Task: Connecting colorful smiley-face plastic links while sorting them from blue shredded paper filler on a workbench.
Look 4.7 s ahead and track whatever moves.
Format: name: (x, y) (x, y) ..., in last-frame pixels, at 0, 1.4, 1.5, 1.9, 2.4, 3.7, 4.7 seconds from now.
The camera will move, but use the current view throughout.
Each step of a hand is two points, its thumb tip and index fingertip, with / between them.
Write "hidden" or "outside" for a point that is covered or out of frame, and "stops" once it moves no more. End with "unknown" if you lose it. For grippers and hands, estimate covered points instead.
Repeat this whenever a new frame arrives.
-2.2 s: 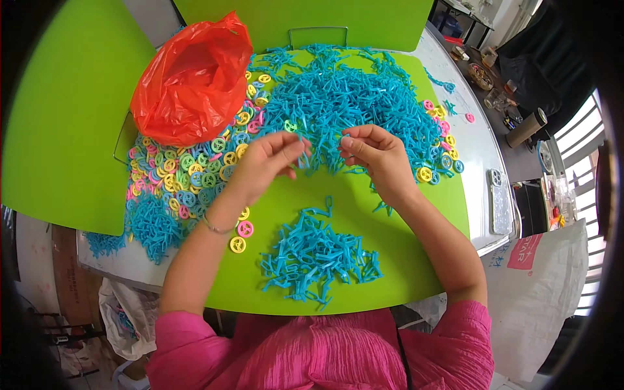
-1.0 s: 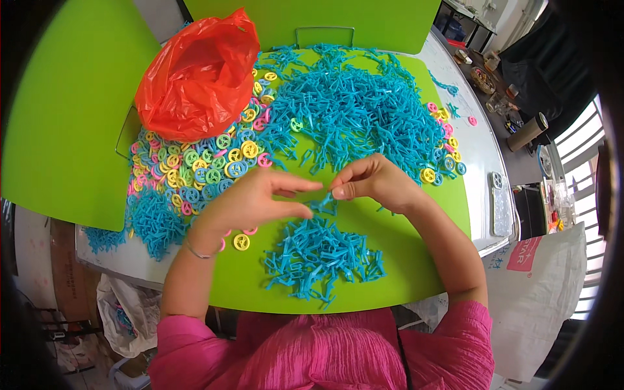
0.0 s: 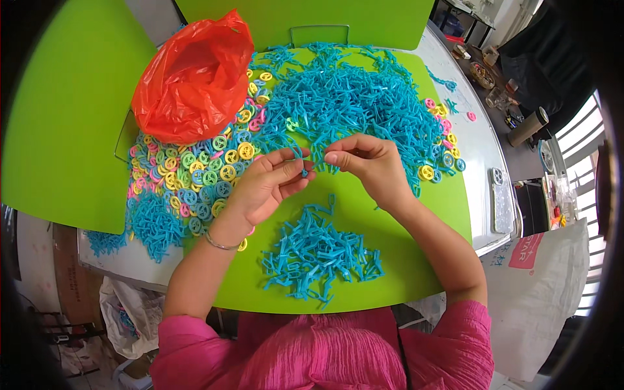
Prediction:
blue plastic clip: hidden (328, 150) (325, 149) (296, 145) (304, 147) (311, 161) (339, 218)
left hand: (294, 161)/(304, 151) (311, 176)/(313, 175) (317, 156)/(320, 161) (291, 130)/(304, 131) (304, 145)/(310, 140) (309, 172)/(312, 164) (153, 269)/(144, 260)
right hand: (331, 157)/(330, 153) (335, 155)/(338, 142) (330, 159)/(334, 145) (327, 168)/(331, 161) (335, 153)/(335, 142) (328, 165)/(325, 157) (350, 220)/(346, 215)

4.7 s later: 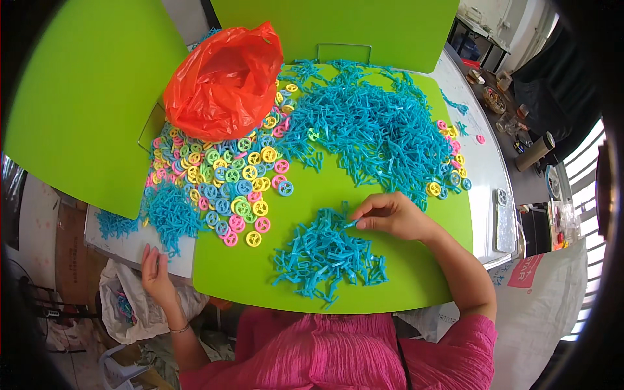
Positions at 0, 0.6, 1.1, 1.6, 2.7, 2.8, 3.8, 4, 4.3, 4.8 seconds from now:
blue plastic clip: hidden (347, 179) (356, 185) (304, 165) (334, 174) (335, 175) (289, 186) (307, 187) (323, 171) (329, 179)
left hand: (163, 257)/(155, 247) (338, 169)/(351, 157) (343, 175)/(356, 175) (298, 155)/(307, 156) (330, 180)/(337, 174) (330, 180)/(337, 174) (287, 170)/(299, 176) (298, 172)/(308, 178) (298, 166)/(308, 166) (307, 168)/(318, 168)
right hand: (360, 226)/(356, 222) (364, 207)/(367, 198) (366, 184)/(364, 185) (358, 181)/(356, 164) (349, 176)/(347, 175) (350, 176)/(347, 176) (364, 173)/(351, 165) (353, 171)/(349, 165) (360, 149)/(359, 150) (346, 169)/(335, 171)

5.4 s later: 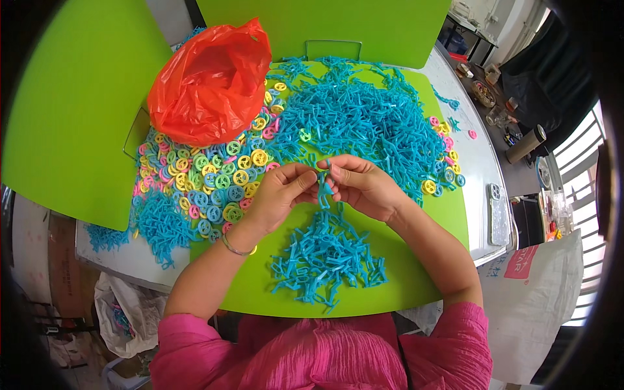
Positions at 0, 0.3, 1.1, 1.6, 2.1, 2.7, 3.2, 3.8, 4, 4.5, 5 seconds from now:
blue plastic clip: (323, 189) (322, 189) (323, 194) (326, 199) (170, 201) hidden hidden hidden hidden hidden hidden
blue plastic clip: hidden hidden hidden hidden hidden hidden (298, 166) (337, 192) (341, 205) (330, 214) (331, 210)
small blue plastic pin: hidden hidden hidden hidden hidden hidden hidden hidden (350, 176) (354, 174) (344, 197)
left hand: (310, 174)/(317, 177) (311, 175)/(318, 177) (315, 181)/(315, 184) (319, 188)/(317, 193) (158, 204)/(159, 200) (163, 210)/(158, 199) (298, 172)/(297, 162) (336, 194)/(333, 184) (327, 193)/(323, 184) (329, 224)/(326, 210) (325, 210)/(321, 203)
right hand: (337, 168)/(323, 164) (336, 168)/(322, 166) (334, 173)/(326, 175) (332, 184)/(325, 185) (367, 153)/(365, 145) (349, 192)/(343, 177) (359, 187)/(351, 170) (343, 192)/(338, 182) (354, 180)/(349, 175) (360, 176)/(353, 174) (342, 207)/(343, 200)

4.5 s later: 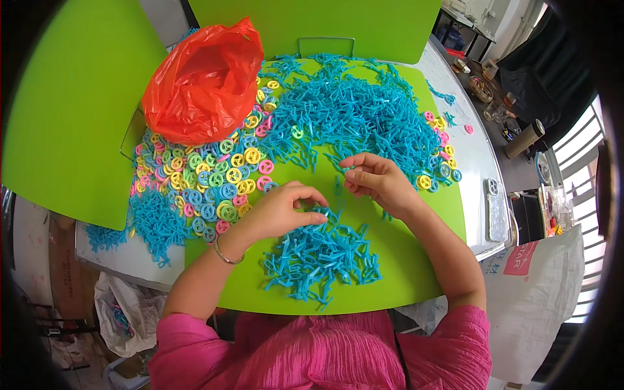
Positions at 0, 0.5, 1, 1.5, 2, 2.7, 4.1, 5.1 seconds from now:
blue plastic clip: (323, 211) (323, 206) (329, 202) (316, 179) (320, 184) (321, 183) (310, 182) (305, 184)
small blue plastic pin: (346, 170) (337, 194) (336, 184) (334, 188) (339, 183) (332, 188) (326, 198) hidden
left hand: (322, 221)/(319, 207) (317, 206)/(314, 199) (316, 194)/(323, 204) (305, 179)/(317, 176) (309, 182)/(320, 176) (311, 184)/(323, 180) (316, 196)/(317, 191) (313, 190)/(313, 174)
right hand: (352, 172)/(345, 170) (335, 203)/(336, 196) (341, 189)/(338, 183) (341, 184)/(333, 179) (350, 178)/(342, 176) (341, 185)/(336, 184) (331, 200)/(329, 199) (320, 212)/(320, 181)

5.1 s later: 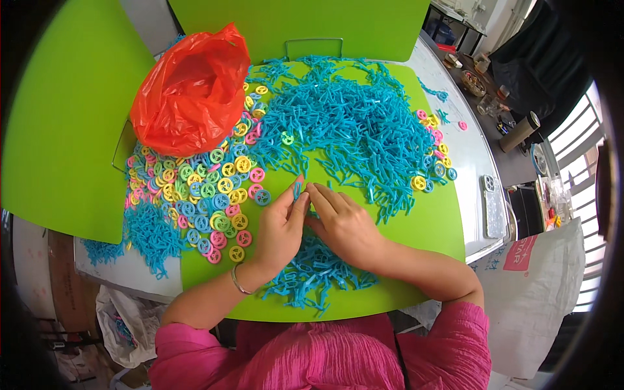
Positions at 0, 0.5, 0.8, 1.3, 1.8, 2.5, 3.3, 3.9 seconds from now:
blue plastic clip: (296, 191) (306, 206) (304, 216) hidden hidden hidden hidden hidden
blue plastic clip: hidden hidden hidden hidden hidden (312, 172) (307, 189) (325, 195)
left hand: (305, 197)/(305, 180) (306, 193)/(315, 183) (297, 209)/(304, 200) (300, 246)/(300, 238) (300, 210)/(299, 204) (302, 171)/(311, 165) (288, 171)/(313, 159) (310, 205)/(331, 189)
right hand: (313, 219)/(311, 188) (311, 225)/(310, 201) (310, 233)/(307, 216) (387, 189)/(376, 173) (374, 179)/(375, 174) (329, 191)/(336, 183) (330, 204)/(321, 189) (327, 207)/(338, 201)

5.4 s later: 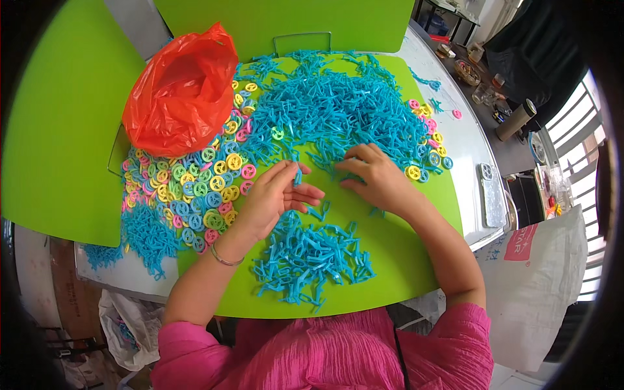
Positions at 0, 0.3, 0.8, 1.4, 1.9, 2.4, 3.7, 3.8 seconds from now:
blue plastic clip: (297, 175) (295, 186) (317, 178) (334, 206) hidden hidden hidden hidden
blue plastic clip: hidden hidden hidden hidden (359, 162) (322, 177) stops
left hand: (292, 165)/(309, 173) (296, 168)/(314, 172) (307, 181)/(323, 173) (327, 212)/(334, 205) (321, 205)/(319, 198) (312, 190)/(314, 170) (305, 186)/(316, 180) (306, 186)/(316, 180)
right hand: (348, 182)/(344, 169) (354, 178)/(351, 168) (341, 189)/(335, 178) (341, 191)/(339, 181) (350, 166)/(353, 156) (330, 193)/(329, 177) (341, 184)/(334, 174) (341, 184)/(335, 174)

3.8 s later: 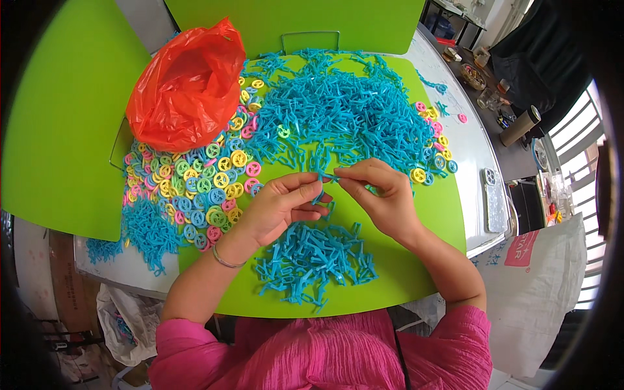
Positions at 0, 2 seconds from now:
left hand: (311, 186)/(321, 180) (333, 164)/(330, 154)
right hand: (347, 184)/(340, 174) (364, 149)/(361, 155)

